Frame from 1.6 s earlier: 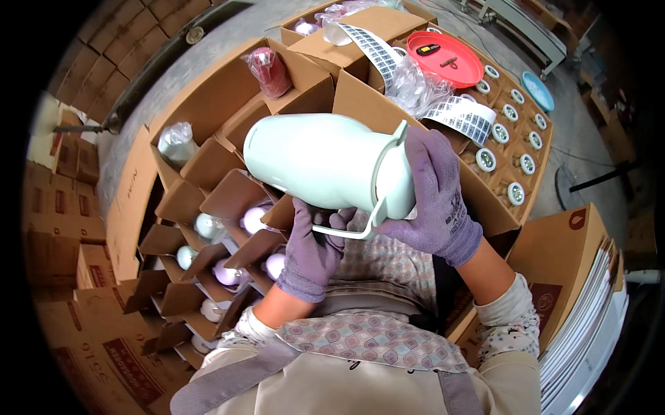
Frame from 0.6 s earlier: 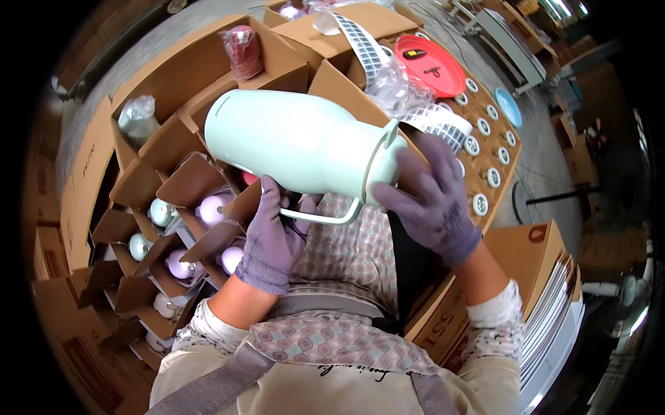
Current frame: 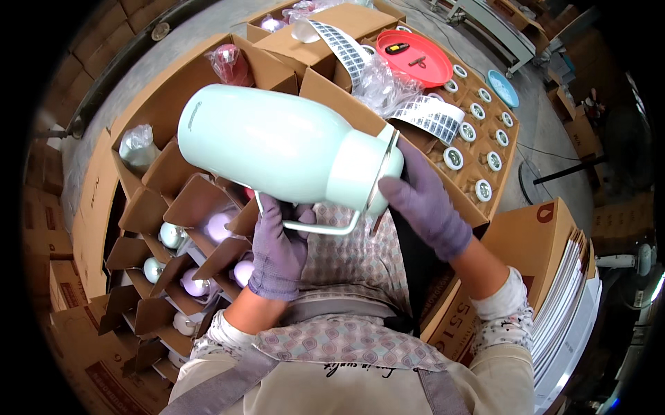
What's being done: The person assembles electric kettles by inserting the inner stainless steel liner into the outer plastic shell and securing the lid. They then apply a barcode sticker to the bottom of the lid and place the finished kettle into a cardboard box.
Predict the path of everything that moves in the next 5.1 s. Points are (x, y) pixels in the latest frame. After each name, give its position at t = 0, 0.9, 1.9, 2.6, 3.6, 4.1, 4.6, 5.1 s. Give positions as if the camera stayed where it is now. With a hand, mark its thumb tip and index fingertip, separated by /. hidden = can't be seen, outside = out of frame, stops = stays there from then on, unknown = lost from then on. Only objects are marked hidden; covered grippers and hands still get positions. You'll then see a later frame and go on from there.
mint green kettle: (286, 147) (301, 154) (283, 156) (395, 225) (420, 217) (420, 222) (376, 239) (341, 281)
clear plastic bag: (384, 86) (384, 86) (384, 86) (385, 88) (419, 115) (428, 149) (405, 189) (362, 223)
left hand: (271, 200)/(280, 177) (273, 190)/(302, 175) (308, 211)/(293, 196) (363, 248)/(343, 238) (387, 83)/(388, 80) (368, 155)/(376, 138) (357, 215)/(368, 191) (327, 297)/(334, 282)
right hand: (377, 186)/(380, 138) (384, 233)/(388, 187) (394, 166)/(373, 160) (412, 93)/(429, 98) (451, 120)/(498, 91) (447, 194)/(450, 189) (430, 261)/(433, 254) (368, 267)/(345, 258)

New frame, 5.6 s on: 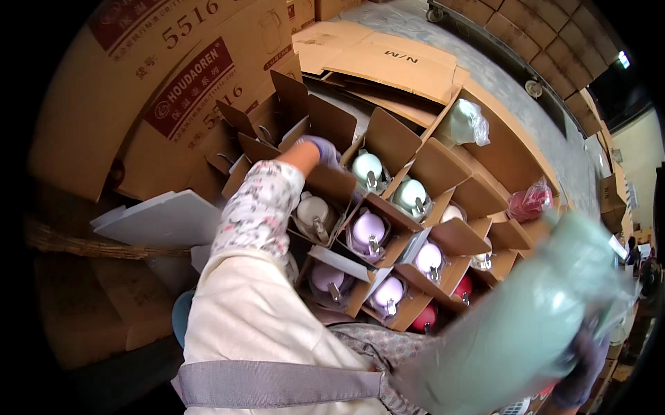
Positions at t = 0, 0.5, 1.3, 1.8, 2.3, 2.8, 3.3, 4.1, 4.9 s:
mint green kettle: (519, 327) (347, 120) (307, 154) (310, 148) (275, 141) hidden hidden hidden hidden
red kettle shell: (530, 203) (530, 203) (530, 203) (530, 203) (530, 203) (530, 203) (532, 194) (561, 206) (423, 380)
clear plastic bag: (525, 327) (359, 124) (309, 164) (309, 158) (271, 148) hidden hidden hidden hidden
clear plastic bag: (534, 198) (534, 198) (534, 198) (534, 198) (534, 198) (534, 198) (537, 192) (568, 200) (483, 397)
left hand: (341, 176)/(337, 162) (337, 205)/(341, 189) (339, 193)/(325, 177) (316, 163)/(293, 158) (298, 170)/(296, 157) (528, 234)/(540, 227) (523, 214)/(522, 204) (580, 186)/(584, 184) (521, 382)/(518, 385)
right hand: (568, 337)/(570, 319) (359, 125)/(366, 131) (351, 226)/(354, 203) (441, 326)/(452, 303) (459, 346)/(477, 329) (486, 403)/(505, 408) (498, 404)/(509, 407) (483, 413)/outside (513, 398)/(516, 391)

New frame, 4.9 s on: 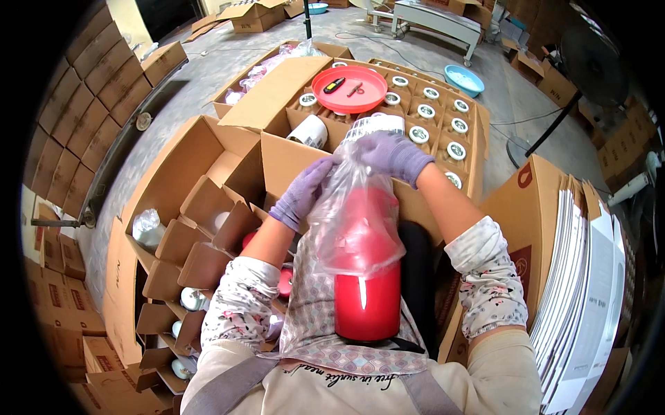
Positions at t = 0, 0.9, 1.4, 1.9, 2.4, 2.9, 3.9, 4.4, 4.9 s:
red kettle shell: (367, 265) (367, 265) (367, 265) (320, 288) (322, 312) (334, 307) (350, 295) stops
clear plastic bag: (355, 207) (356, 152) (336, 148) (326, 139) stops
black round base cap: (367, 338) hidden hidden (397, 303) (389, 299) (413, 300) (424, 188) (448, 144) (441, 138)
shiny silver liner: hidden hidden hidden hidden hidden hidden (420, 128) (420, 128) (420, 158)
left hand: (324, 162)/(340, 158) (343, 155)/(356, 143) (325, 140)/(323, 137) (257, 238)/(265, 209) (248, 317)/(246, 294) (260, 289)/(268, 271) (301, 233)/(293, 191) (408, 165)/(417, 152) (407, 176)/(415, 154)
right hand: (359, 158)/(355, 152) (373, 132)/(374, 132) (344, 139)/(346, 137) (393, 239)/(390, 217) (419, 254)/(406, 240) (399, 332)/(400, 253) (458, 202)/(432, 134) (479, 130)/(458, 119) (469, 144)/(478, 138)

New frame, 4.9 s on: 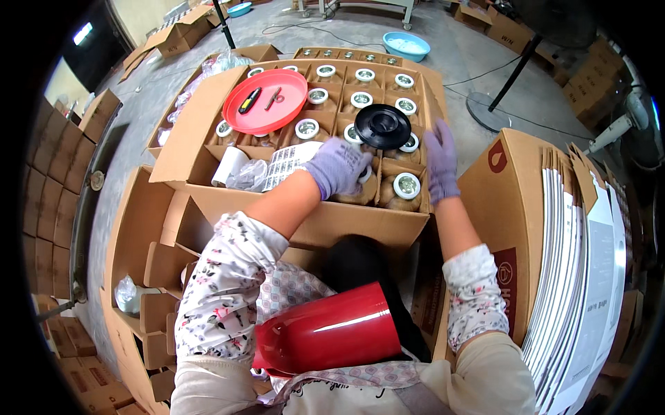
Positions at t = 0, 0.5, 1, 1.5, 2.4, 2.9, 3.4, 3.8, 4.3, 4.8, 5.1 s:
red kettle shell: (327, 330) (327, 330) (310, 306) (315, 292) (342, 316) (355, 342) (340, 347) (318, 297) (170, 287) (302, 300) (348, 332)
shiny silver liner: (359, 178) (369, 228) (430, 295) (415, 285) (274, 389) (276, 389) (263, 378) (253, 369) (251, 352) (251, 340) (253, 401)
left hand: (355, 191)/(361, 161) (342, 225)/(320, 132) (300, 378)/(299, 359) (282, 349)/(272, 347) (314, 373)/(301, 371) (319, 380)/(303, 377) (310, 380)/(294, 376) (283, 360)/(271, 348) (190, 346)/(172, 336) (275, 371)/(259, 368) (316, 374)/(296, 377)
right hand: (424, 131)/(434, 120) (474, 196)/(441, 180) (468, 290)/(445, 275) (468, 262)/(458, 241) (349, 366)/(341, 339) (333, 400)/(331, 348) (291, 386)/(280, 344) (315, 385)/(298, 337) (339, 369)/(329, 345) (314, 268)/(303, 234) (341, 380)/(294, 353)

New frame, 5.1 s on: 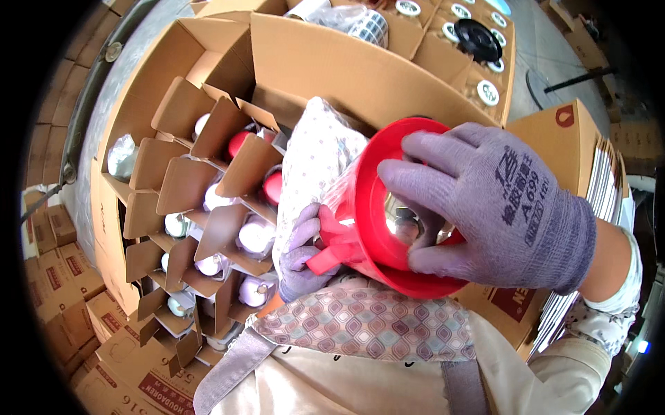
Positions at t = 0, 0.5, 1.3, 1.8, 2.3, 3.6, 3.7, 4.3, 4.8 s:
red kettle shell: (390, 213) (392, 233) (395, 221) (384, 192) (399, 117) (424, 193) (424, 192) (386, 207) (363, 205)
black round base cap: (478, 40) (478, 40) (478, 40) (472, 50) outside (489, 184) (489, 185) (452, 211) (424, 197)
shiny silver liner: (416, 218) (407, 220) (402, 213) (382, 187) (417, 108) hidden hidden hidden hidden
left hand: (346, 254)/(325, 253) (347, 262)/(327, 258) (351, 267)/(331, 250) (338, 213)/(325, 177) (350, 190)/(331, 181) (376, 231)/(359, 218) (376, 231)/(361, 215) (340, 222)/(343, 184) (337, 220)/(335, 189)
right hand: (437, 241)/(402, 184) (447, 258)/(398, 234) (433, 263)/(404, 255) (492, 59)/(497, 66) (530, 15)/outside (485, 215)/(486, 128) (489, 203)/(492, 130) (478, 225)/(484, 162) (460, 199)/(476, 156)

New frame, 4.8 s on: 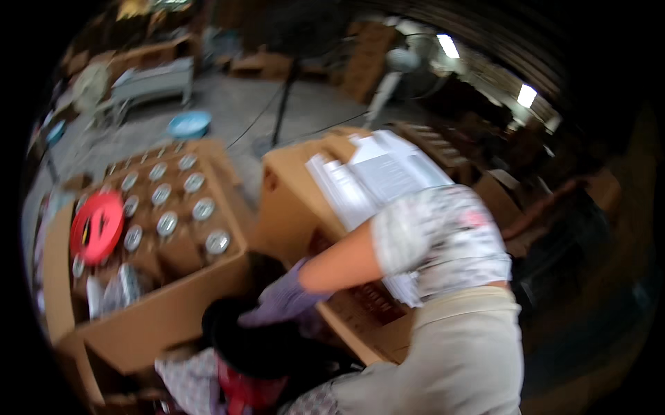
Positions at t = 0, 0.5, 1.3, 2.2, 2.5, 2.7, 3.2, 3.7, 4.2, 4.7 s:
red kettle shell: (249, 382) (260, 362) (239, 361) (174, 340) (210, 364) (226, 382) (245, 389) (242, 392) (218, 348) (203, 337)
black round base cap: (260, 348) (257, 336) (208, 333) (135, 309) (181, 323) (203, 338) (241, 341) (242, 349) (197, 293) (196, 272)
metal T-shaped key: (103, 223) (103, 223) (103, 223) (112, 203) (125, 298) (157, 331) (209, 345) (201, 359) (131, 244) (88, 217)
left hand: (250, 404)/(226, 390) (269, 402)/(250, 395) (252, 397)/(238, 397) (179, 389)/(172, 374) (199, 399)/(196, 394) (219, 413)/(212, 404) outside outside/(222, 413) (218, 381)/(209, 376) (106, 305)/(101, 312)
right hand: (257, 343)/(253, 293) (286, 354)/(236, 335) (220, 352)/(170, 321) (114, 205)/(111, 203) (139, 294)/(126, 306) (175, 324)/(157, 333) (221, 334)/(208, 334) (228, 342)/(214, 350) (140, 244)/(136, 237) (132, 302)/(114, 291)

